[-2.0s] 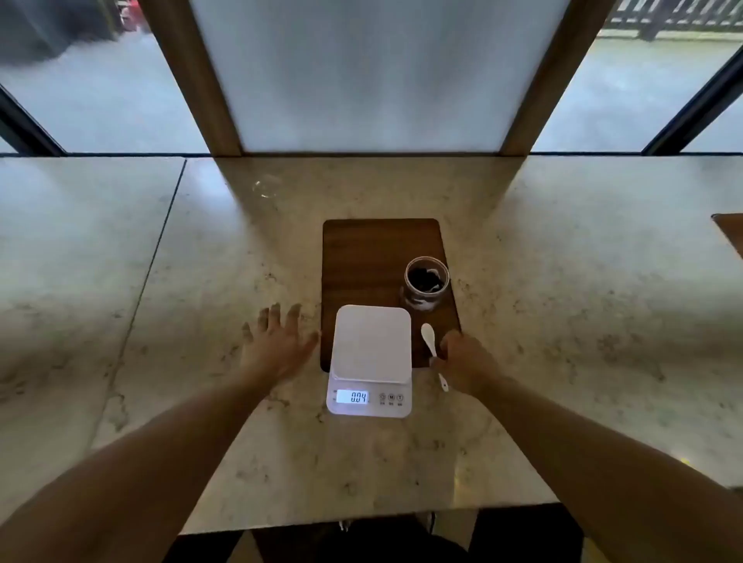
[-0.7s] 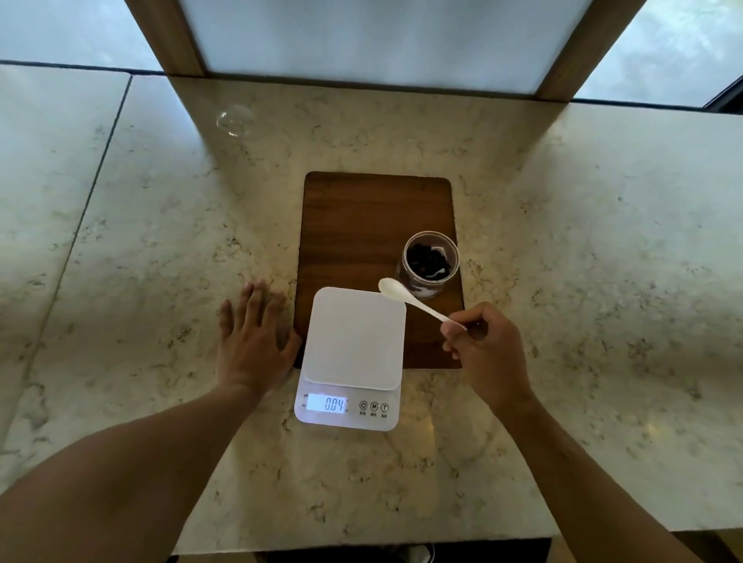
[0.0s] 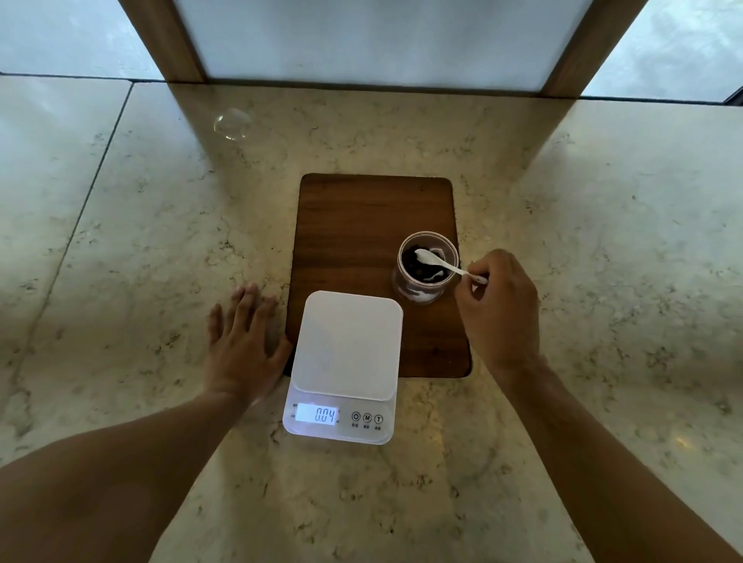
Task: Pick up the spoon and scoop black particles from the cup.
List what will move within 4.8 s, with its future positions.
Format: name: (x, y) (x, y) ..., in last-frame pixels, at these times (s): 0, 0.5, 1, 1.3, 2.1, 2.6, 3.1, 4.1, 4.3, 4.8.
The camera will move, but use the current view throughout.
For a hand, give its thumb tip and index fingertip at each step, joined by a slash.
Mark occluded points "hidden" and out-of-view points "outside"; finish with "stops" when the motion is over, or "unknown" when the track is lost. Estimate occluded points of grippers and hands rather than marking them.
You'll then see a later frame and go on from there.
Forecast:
white plastic spoon: (448, 266) (442, 267) (442, 269) (440, 269) (441, 269) (432, 278) (437, 276) (437, 270) (438, 272) (443, 277)
right hand: (467, 278)/(474, 275) (458, 269)/(464, 273) (454, 269)/(465, 280) (453, 268)/(463, 275) (455, 269)/(465, 276) (444, 273)/(450, 301) (447, 273)/(453, 295) (455, 276)/(450, 294) (454, 278)/(451, 296) (463, 285)/(458, 303)

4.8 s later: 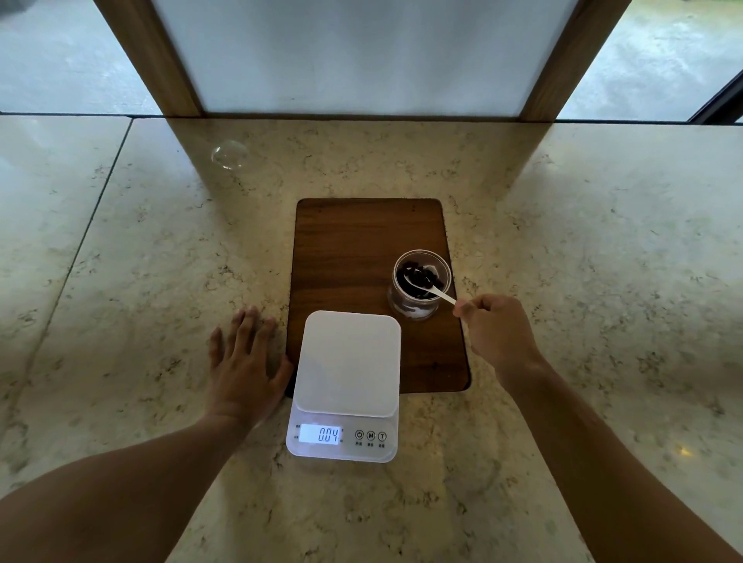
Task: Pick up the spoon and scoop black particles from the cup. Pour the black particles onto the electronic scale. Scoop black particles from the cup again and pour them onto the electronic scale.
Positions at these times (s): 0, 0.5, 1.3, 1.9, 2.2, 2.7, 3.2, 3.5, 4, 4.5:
white plastic spoon: (439, 293) (413, 320) (380, 363) (388, 348) (421, 307) (445, 281) (436, 283) (434, 288) stops
right hand: (458, 299)/(454, 317) (436, 322)/(430, 339) (402, 369)/(406, 385) (410, 358)/(415, 372) (441, 321)/(444, 332) (454, 287)/(459, 294) (450, 281)/(455, 289) (448, 284)/(451, 306) (444, 288)/(453, 316) (446, 292)/(450, 311)

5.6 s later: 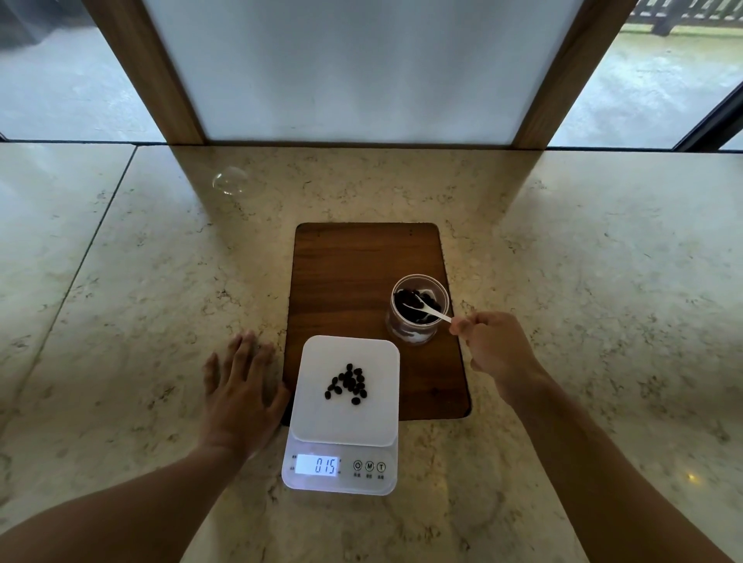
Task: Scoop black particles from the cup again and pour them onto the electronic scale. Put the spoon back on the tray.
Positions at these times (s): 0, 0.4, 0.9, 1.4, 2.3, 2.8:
white plastic spoon: (435, 312) (439, 317) (430, 328) (387, 374) (406, 371) (430, 401)
right hand: (453, 316)/(449, 334) (463, 322)/(457, 340) (455, 330)/(450, 348) (407, 372)/(408, 387) (426, 383)/(422, 394) (445, 421)/(440, 430)

